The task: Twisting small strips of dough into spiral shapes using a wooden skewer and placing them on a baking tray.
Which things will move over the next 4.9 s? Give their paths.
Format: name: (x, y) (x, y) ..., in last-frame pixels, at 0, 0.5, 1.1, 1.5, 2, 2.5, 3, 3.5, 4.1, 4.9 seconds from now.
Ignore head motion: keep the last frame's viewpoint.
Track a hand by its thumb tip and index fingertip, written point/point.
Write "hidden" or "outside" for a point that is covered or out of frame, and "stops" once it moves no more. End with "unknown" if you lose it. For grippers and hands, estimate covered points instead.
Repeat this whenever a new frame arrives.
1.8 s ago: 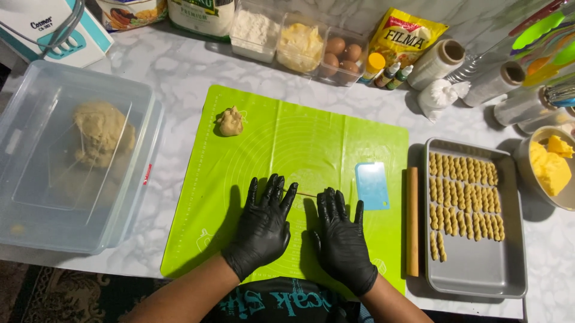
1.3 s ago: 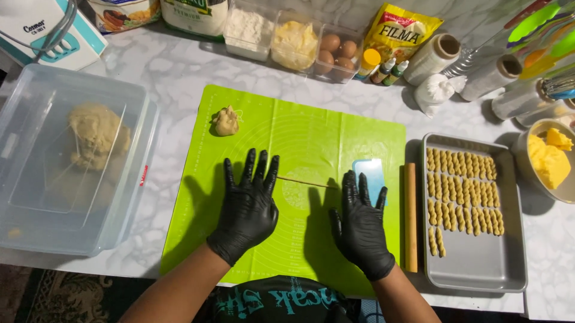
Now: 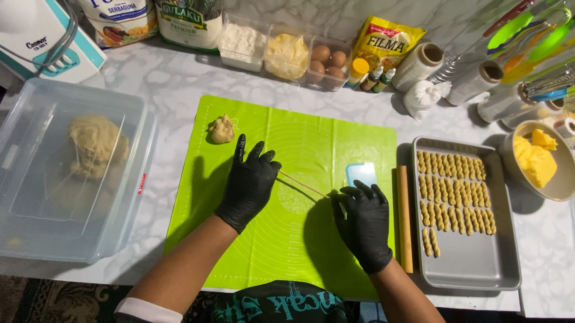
thin dough strip: (303, 185) (302, 194) (301, 193) (300, 194) (298, 195) (300, 193) (301, 192) (301, 188) (299, 193) (289, 188)
left hand: (271, 170)/(275, 167) (265, 184)/(287, 156) (261, 206)/(278, 176) (264, 202)/(280, 173) (268, 213)/(282, 177) (268, 219)/(281, 180) (271, 216)/(277, 184) (272, 183)/(271, 181) (273, 188)/(270, 195) (288, 193)/(296, 178)
right hand: (334, 198)/(335, 199) (329, 235)/(329, 214) (324, 226)/(328, 197) (323, 230)/(324, 201) (321, 226)/(318, 197) (329, 217)/(329, 187) (330, 206)/(328, 188) (331, 183)/(333, 180) (322, 184)/(330, 174) (293, 192)/(294, 189)

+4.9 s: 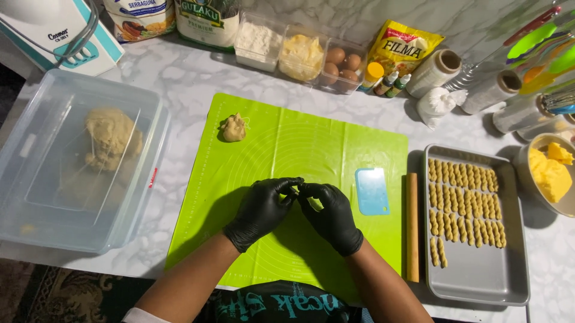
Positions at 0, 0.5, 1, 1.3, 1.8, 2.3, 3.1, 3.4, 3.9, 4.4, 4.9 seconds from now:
thin dough strip: (297, 189) (309, 191) (314, 183) (311, 184) (310, 186) (309, 184) (307, 186) (304, 184) (302, 184) (302, 185) (307, 186)
left hand: (296, 195)/(305, 181) (311, 189)/(318, 172) (310, 178)/(316, 172) (307, 179)/(311, 175) (304, 183)/(305, 177) (306, 185)/(307, 178) (302, 187)/(303, 183) (297, 187)/(295, 189) (294, 184)/(291, 185) (292, 184)/(287, 188) (291, 183)/(286, 187)
right hand: (302, 194)/(303, 191) (328, 180)/(317, 171) (319, 186)/(313, 188) (324, 183)/(317, 184) (321, 192)/(320, 186) (318, 194)/(320, 187) (316, 193)/(317, 185) (312, 190)/(312, 186) (308, 188)/(306, 186) (313, 190)/(311, 187) (324, 193)/(322, 191)

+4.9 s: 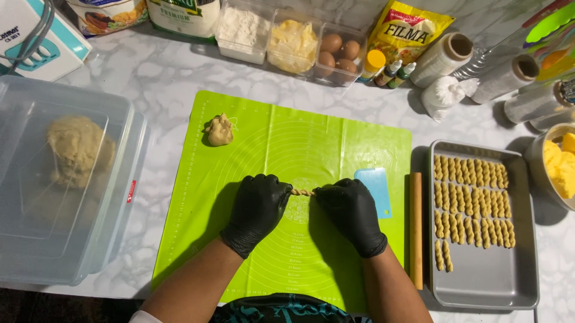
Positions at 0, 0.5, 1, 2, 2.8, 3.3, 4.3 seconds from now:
thin dough strip: (302, 192) (301, 190) (302, 192) (347, 207) (448, 256) stops
left hand: (284, 190)/(279, 194) (281, 196)/(280, 197) (282, 194)/(286, 181) (264, 195)/(283, 161) (274, 200)/(292, 166) stops
right hand: (321, 197)/(319, 196) (320, 197)/(317, 194) (325, 201)/(325, 186) (356, 207)/(346, 202) (466, 252)/(458, 250) (479, 273)/(466, 256) (478, 272)/(473, 251)

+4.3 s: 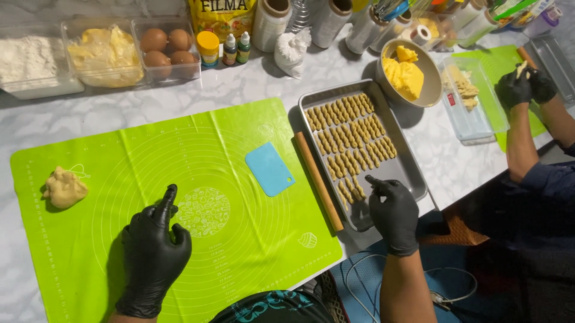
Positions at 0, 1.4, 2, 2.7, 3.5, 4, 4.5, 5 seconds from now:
small dough lump: (65, 188) hidden (236, 185) (210, 201) (203, 199) (205, 198) (221, 196) (200, 204)
left hand: (174, 229)/(173, 185) (71, 174)/(42, 148) (217, 227)/(184, 188) (212, 214)/(194, 187) (217, 209)/(192, 182) (204, 211)/(198, 191) (206, 226)/(187, 185) (211, 209)/(217, 206)
right hand: (376, 192)/(367, 176) (205, 227)/(197, 219) (217, 191)/(209, 189) (212, 206)/(214, 164) (222, 222)/(203, 186) (210, 211)/(209, 177) (206, 210)/(205, 197) (207, 228)/(194, 189)

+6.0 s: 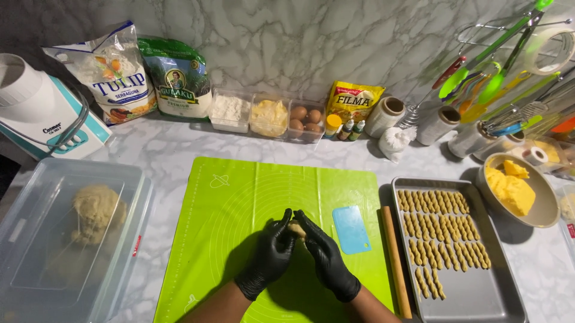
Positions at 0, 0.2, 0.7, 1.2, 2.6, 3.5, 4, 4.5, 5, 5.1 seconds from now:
small dough lump: (296, 230) (294, 234) (300, 241) hidden hidden hidden hidden hidden hidden hidden
clear plastic container lid: (68, 238) (68, 238) (68, 238) (68, 238) (18, 209) (48, 205) (51, 193) stops
left hand: (293, 233)/(304, 234) (295, 234)/(294, 212) (299, 242)/(307, 225) (298, 255)/(294, 206) (48, 265)/(43, 261) (94, 243)/(72, 260) (115, 220)/(84, 233) (107, 221)/(99, 231) (125, 231)/(92, 238) (126, 225)/(95, 234)
right hand: (307, 239)/(300, 215) (292, 243)/(293, 219) (298, 248)/(302, 205) (295, 239)/(294, 239) (286, 257)/(284, 221) (287, 261)/(284, 223) stops

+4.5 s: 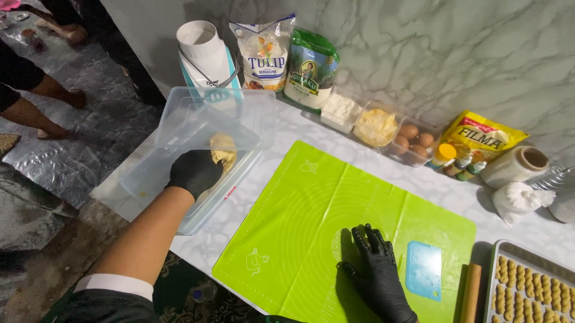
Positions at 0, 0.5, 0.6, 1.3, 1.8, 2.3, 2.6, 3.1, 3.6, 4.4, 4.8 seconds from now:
left hand: (221, 162)/(212, 167) (232, 173)/(209, 169) (233, 170)/(211, 167) (214, 169)/(211, 173) (217, 162)/(202, 175) (211, 168)/(207, 164) (208, 168)/(207, 168) (214, 168)/(208, 168) (207, 172)/(214, 170) (207, 170)/(207, 171) (201, 174)/(201, 176)

